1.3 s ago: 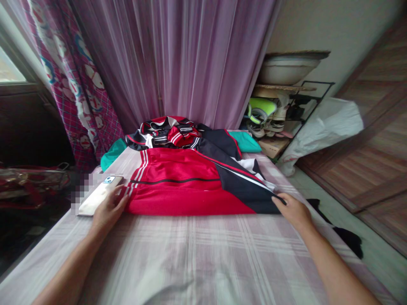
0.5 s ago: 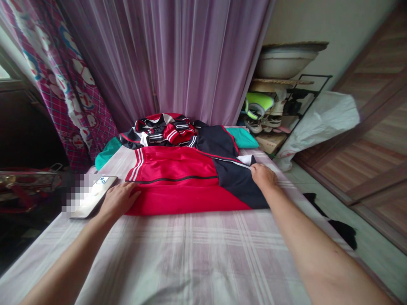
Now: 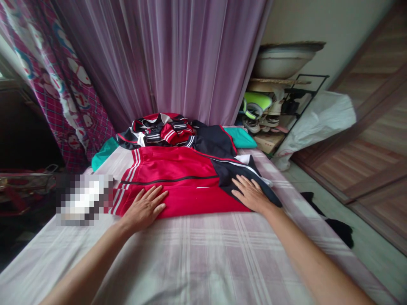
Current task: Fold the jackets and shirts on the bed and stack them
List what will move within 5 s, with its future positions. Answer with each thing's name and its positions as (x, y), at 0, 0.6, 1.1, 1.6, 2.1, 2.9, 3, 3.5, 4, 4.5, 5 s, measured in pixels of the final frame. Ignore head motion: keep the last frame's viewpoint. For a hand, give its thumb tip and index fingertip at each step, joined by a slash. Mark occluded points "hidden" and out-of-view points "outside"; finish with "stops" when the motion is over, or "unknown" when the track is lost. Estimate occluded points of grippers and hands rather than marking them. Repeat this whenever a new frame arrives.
red and navy track jacket: (197, 179) (198, 180) (201, 182) (202, 176) (206, 179) (197, 179) stops
left hand: (165, 205)/(168, 193) (187, 159)/(189, 156) (197, 148)/(197, 150) (207, 115)/(204, 117) (217, 158)/(221, 155) (192, 206)/(194, 192) (182, 202)/(184, 189) (155, 199)/(153, 186) stops
right hand: (233, 191)/(231, 182) (261, 185)/(260, 174) (262, 180)/(258, 179) (264, 177)/(259, 183) (267, 177)/(264, 172) (223, 189)/(222, 180) (222, 191)/(223, 181) (227, 190)/(230, 180) (233, 190)/(236, 182) (237, 189)/(238, 182) (241, 188)/(238, 181)

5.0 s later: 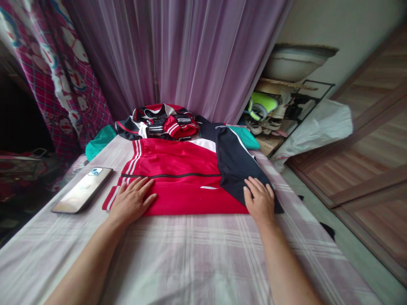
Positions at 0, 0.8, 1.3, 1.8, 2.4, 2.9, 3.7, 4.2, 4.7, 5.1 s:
left hand: (155, 194)/(154, 181) (157, 195)/(156, 181) (127, 184)/(128, 186) (129, 179)/(130, 176) (159, 195)/(154, 181) stops
right hand: (245, 188)/(242, 181) (241, 189)/(236, 185) (234, 191)/(232, 192) (236, 190)/(234, 190) (220, 195)/(221, 185) (221, 195)/(222, 185) (222, 195)/(221, 185) (237, 190)/(236, 182) (236, 193)/(238, 183) (244, 177)/(243, 171)

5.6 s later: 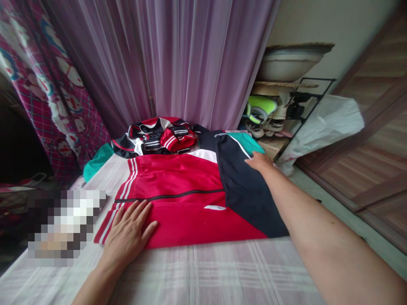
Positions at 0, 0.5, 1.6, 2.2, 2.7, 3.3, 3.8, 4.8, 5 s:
red and navy track jacket: (199, 193) (198, 195) (210, 195) (204, 197) (202, 198) (202, 193) (201, 195) stops
left hand: (155, 222)/(152, 204) (147, 215)/(145, 199) (200, 191)/(198, 188) (138, 218)/(113, 199) (133, 236)/(131, 223) (167, 216)/(164, 199) stops
right hand: (246, 159)/(252, 156) (207, 196)/(199, 192) (271, 224)/(254, 215) (269, 224)/(255, 217) (275, 224)/(260, 216) (177, 204)/(178, 190) (247, 208)/(240, 198) (252, 195)/(247, 184) (209, 193)/(206, 180)

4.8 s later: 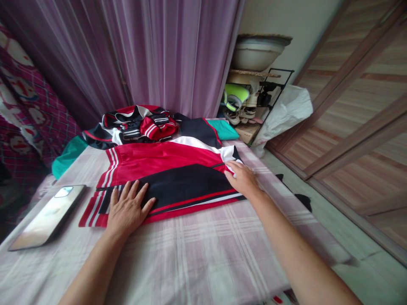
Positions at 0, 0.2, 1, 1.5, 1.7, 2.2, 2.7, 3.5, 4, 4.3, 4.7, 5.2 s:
left hand: (153, 199)/(146, 184) (152, 199)/(147, 185) (152, 197)/(149, 185) (152, 198)/(149, 187) (152, 198)/(149, 187) (164, 202)/(161, 187) (143, 197)/(139, 187) stops
right hand: (226, 171)/(222, 163) (190, 173)/(187, 163) (225, 181)/(221, 172) (196, 173)/(193, 163) (186, 184)/(183, 177) (187, 185)/(185, 178) (187, 185)/(185, 178) (195, 180)/(195, 171) (188, 186)/(187, 176) (188, 185)/(188, 175) (188, 185)/(188, 175) (207, 183)/(200, 183)

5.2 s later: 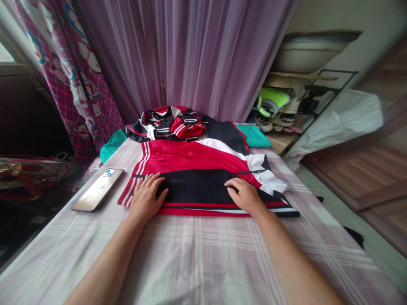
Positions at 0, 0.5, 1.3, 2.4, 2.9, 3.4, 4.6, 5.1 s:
red and navy track jacket: (203, 174) (206, 175) (204, 188) (207, 185) (200, 185) (199, 182) (205, 193) (201, 193)
left hand: (166, 189)/(164, 179) (135, 207)/(151, 193) (138, 198)/(148, 194) (177, 147)/(178, 143) (170, 163)/(168, 155) (171, 164)/(169, 155) (145, 175)/(152, 177) (207, 176)/(216, 166)
right hand: (230, 188)/(223, 187) (277, 210)/(257, 199) (264, 187)/(256, 184) (245, 144)/(246, 141) (212, 152)/(210, 151) (229, 130)/(235, 128) (253, 185)/(255, 185) (254, 196)/(239, 195)

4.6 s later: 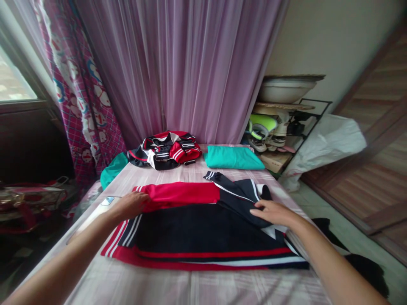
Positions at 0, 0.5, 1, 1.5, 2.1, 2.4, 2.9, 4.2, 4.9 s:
left hand: (144, 203)/(151, 204) (205, 203)/(213, 193) (204, 205)/(205, 206) (166, 194)/(168, 196) (145, 190)/(143, 190) (144, 189)/(141, 189) (165, 199)/(165, 187) (171, 249)/(180, 239) (147, 182)/(143, 185)
right hand: (251, 213)/(253, 211) (251, 226)/(237, 224) (258, 236)/(245, 217) (259, 210)/(257, 214) (245, 181)/(248, 181) (248, 183)/(252, 181) (225, 191)/(225, 183) (270, 210)/(259, 207) (243, 183)/(242, 186)

